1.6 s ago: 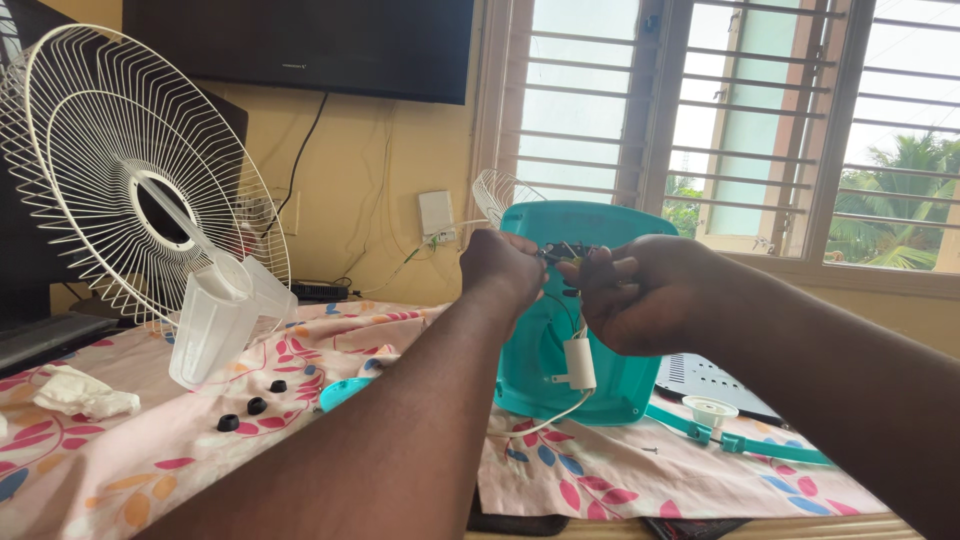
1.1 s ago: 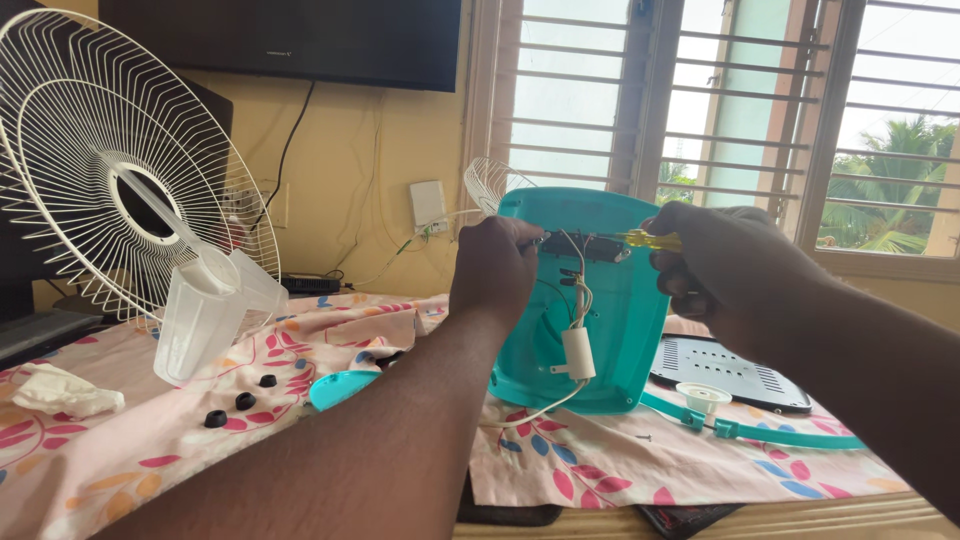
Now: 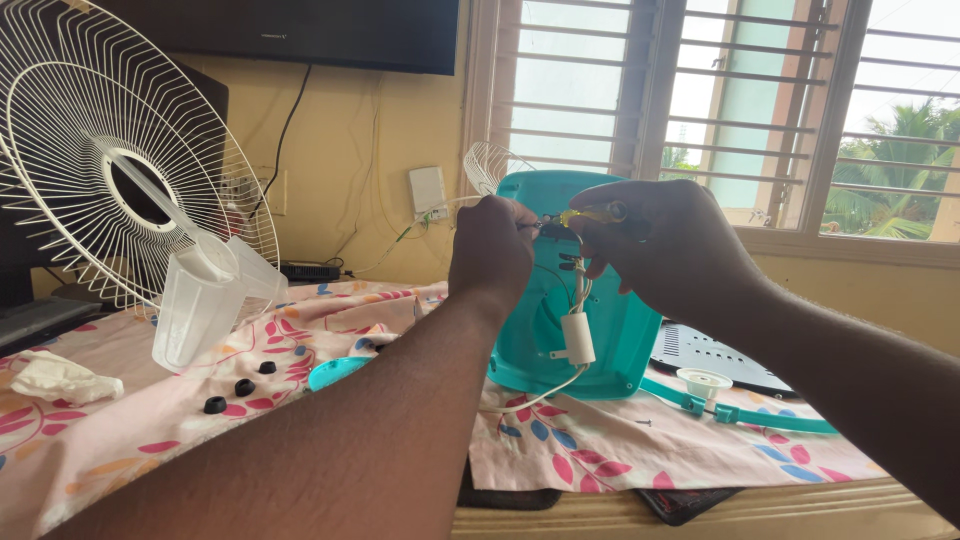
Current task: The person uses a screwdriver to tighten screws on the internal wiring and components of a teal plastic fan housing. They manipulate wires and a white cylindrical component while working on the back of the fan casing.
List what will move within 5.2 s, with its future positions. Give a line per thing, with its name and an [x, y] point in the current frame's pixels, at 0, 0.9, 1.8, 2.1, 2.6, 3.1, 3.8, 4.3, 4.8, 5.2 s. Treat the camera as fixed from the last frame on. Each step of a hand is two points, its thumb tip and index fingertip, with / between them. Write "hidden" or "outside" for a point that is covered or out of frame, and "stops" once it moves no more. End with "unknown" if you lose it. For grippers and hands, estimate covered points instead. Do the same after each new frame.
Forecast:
yellow-handled screwdriver: [579, 216] [572, 217] [564, 223] [545, 224] [566, 221] [543, 223] [616, 229] [593, 222] [576, 224] [572, 212]
left hand: [533, 225]/[533, 219] [531, 223]/[530, 217] [531, 223]/[533, 219] [532, 222]/[532, 220] [531, 221]/[530, 217] [530, 223]/[528, 221] [528, 225]/[528, 217] [518, 243]/[524, 237] [517, 236]/[526, 229] [520, 230]/[530, 224]
right hand: [580, 225]/[575, 217] [572, 229]/[566, 215] [546, 225]/[575, 245] [554, 191]/[582, 257] [549, 230]/[556, 220] [559, 200]/[553, 207] [651, 219]/[624, 212] [606, 241]/[602, 218] [578, 239]/[580, 217] [543, 220]/[589, 206]

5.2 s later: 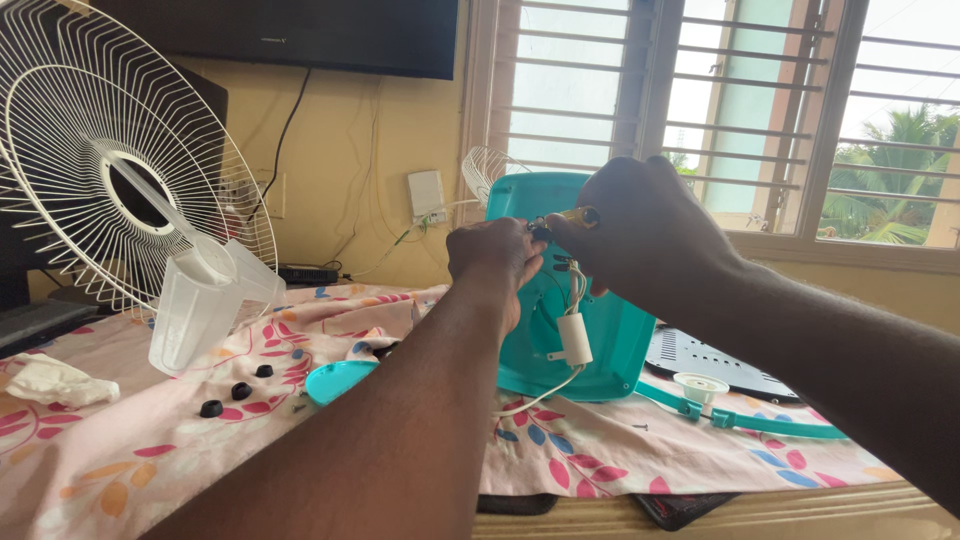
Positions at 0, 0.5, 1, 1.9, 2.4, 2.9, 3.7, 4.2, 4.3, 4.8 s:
yellow-handled screwdriver: [571, 218] [560, 229] [590, 225] [577, 226] [576, 229] [565, 223] [586, 217] [556, 230] [552, 236] [557, 251]
left hand: [521, 235]/[530, 230] [515, 230]/[527, 230] [509, 248]/[517, 245] [511, 228]/[530, 229] [518, 232]/[539, 223] [523, 245]/[542, 229] [514, 247]/[508, 249] [532, 228]/[547, 227] stops
right hand: [543, 226]/[588, 212] [575, 202]/[606, 275] [607, 217]/[612, 235] [575, 243]/[578, 217] [562, 249]/[568, 228] [563, 210]/[568, 224] [565, 208]/[582, 202] [536, 246]/[541, 219] [534, 253]/[528, 243] [524, 269]/[526, 259]

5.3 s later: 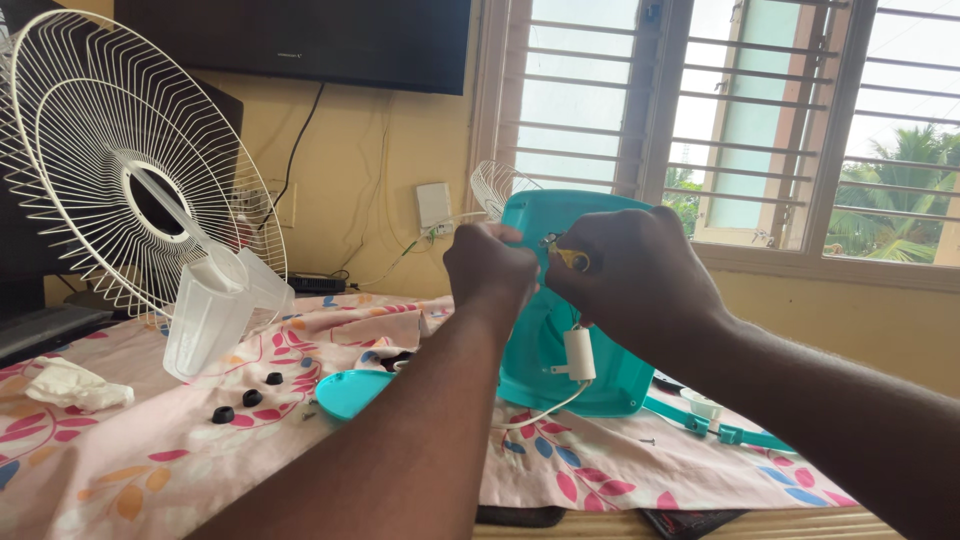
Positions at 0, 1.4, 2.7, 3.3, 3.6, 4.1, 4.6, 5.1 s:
yellow-handled screwdriver: [571, 258] [573, 262] [594, 269] [592, 263] [583, 254] [571, 252] [567, 253] [574, 260]
left hand: [523, 259]/[518, 244] [540, 255]/[533, 244] stops
right hand: [544, 269]/[565, 279] [586, 252]/[580, 300] [583, 287]/[556, 257] [576, 281]/[555, 246] [571, 269]/[569, 264] [551, 248]/[592, 296] [570, 243]/[575, 287] [599, 263]/[606, 248]

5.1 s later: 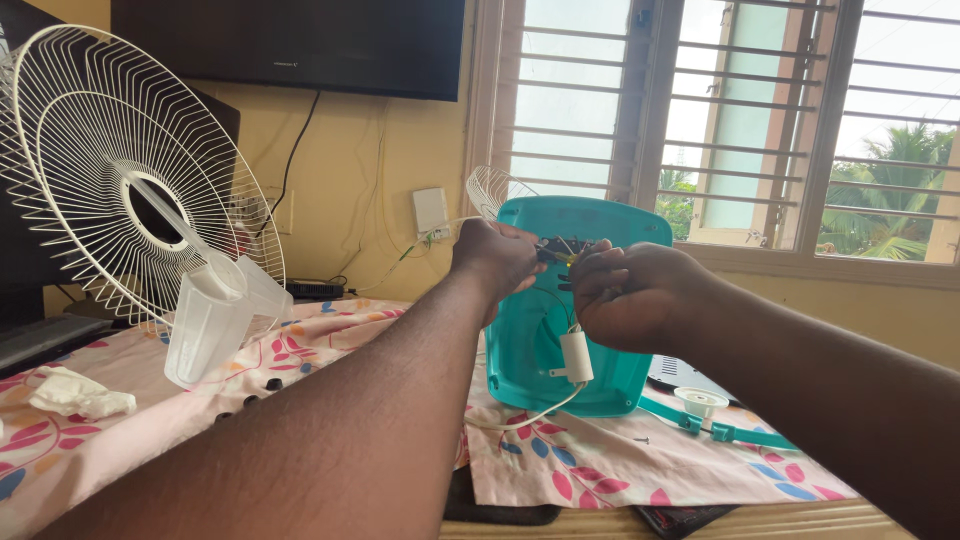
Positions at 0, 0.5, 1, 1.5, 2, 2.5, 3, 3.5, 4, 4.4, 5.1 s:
yellow-handled screwdriver: [570, 260] [599, 232] [591, 251] [585, 254] [568, 250] [575, 247] [572, 247] [564, 251] [561, 262] [563, 259] [575, 266]
right hand: [594, 262]/[600, 247] [617, 231]/[598, 266] [586, 270]/[580, 238] [576, 272]/[565, 242] [558, 265]/[562, 264] [580, 235]/[573, 247] [572, 233]/[595, 283] [558, 246]/[589, 283] [562, 274]/[589, 311] [563, 249]/[556, 257] [580, 259]/[561, 283]

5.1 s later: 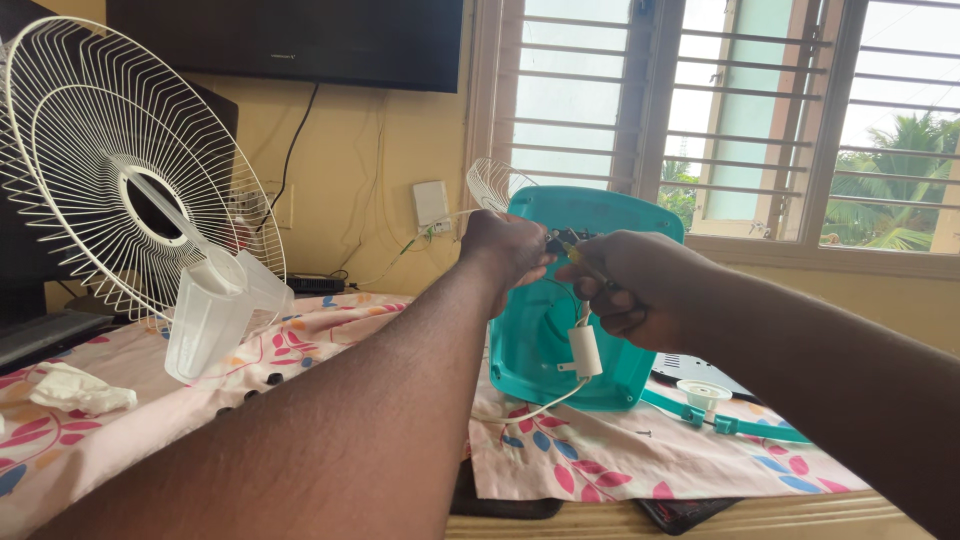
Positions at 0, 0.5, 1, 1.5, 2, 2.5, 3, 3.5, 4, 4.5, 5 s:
yellow-handled screwdriver: [578, 258] [571, 253] [572, 257] [556, 243] [556, 243] [592, 286] [658, 237] [591, 237] [576, 237] [573, 237] [568, 240]
left hand: [538, 235]/[538, 238] [539, 233]/[540, 238] [540, 234]/[540, 239] [540, 233]/[538, 238] [536, 236]/[536, 237] [531, 234]/[533, 230] [533, 253]/[517, 216] [531, 245]/[529, 236] stops
right hand: [582, 251]/[563, 275] [579, 248]/[559, 279] [580, 255]/[562, 280] [552, 246]/[591, 289] [575, 240]/[562, 234] [593, 279]/[566, 296] [644, 247]/[643, 237] [588, 244]/[589, 229] [578, 250]/[575, 232] [566, 255]/[567, 231] [565, 266]/[562, 259]

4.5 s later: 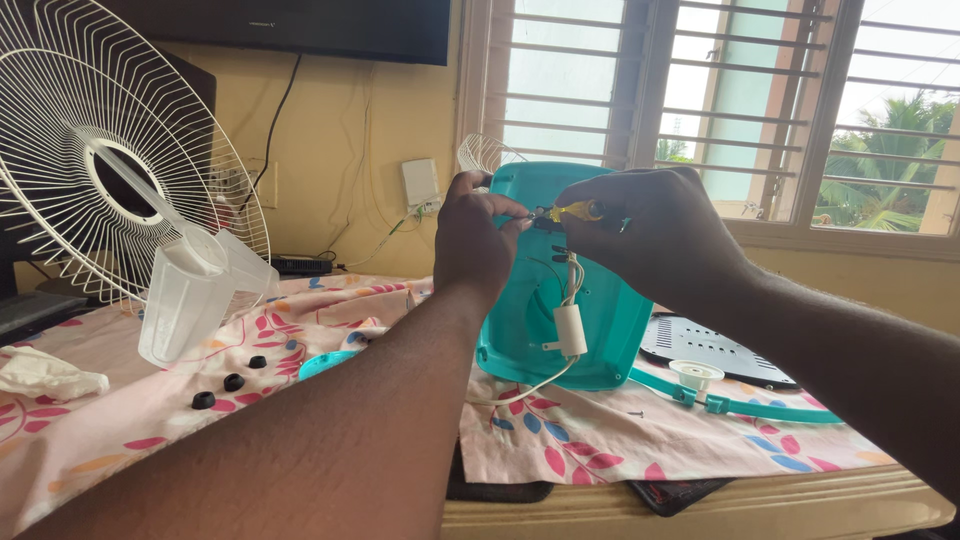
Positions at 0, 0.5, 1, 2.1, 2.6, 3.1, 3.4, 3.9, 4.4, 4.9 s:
yellow-handled screwdriver: [569, 213] [563, 217] [554, 197] [579, 220] [576, 221] [558, 215] [566, 207] [559, 216] [542, 221] [580, 247]
right hand: [561, 231]/[562, 207] [559, 243]/[557, 236] [527, 204]/[534, 235] [582, 237]/[572, 215] [574, 235]/[565, 213] [552, 224]/[556, 245] [573, 192]/[562, 213] [560, 203]/[566, 236] [563, 220]/[554, 216] [581, 235]/[563, 260]

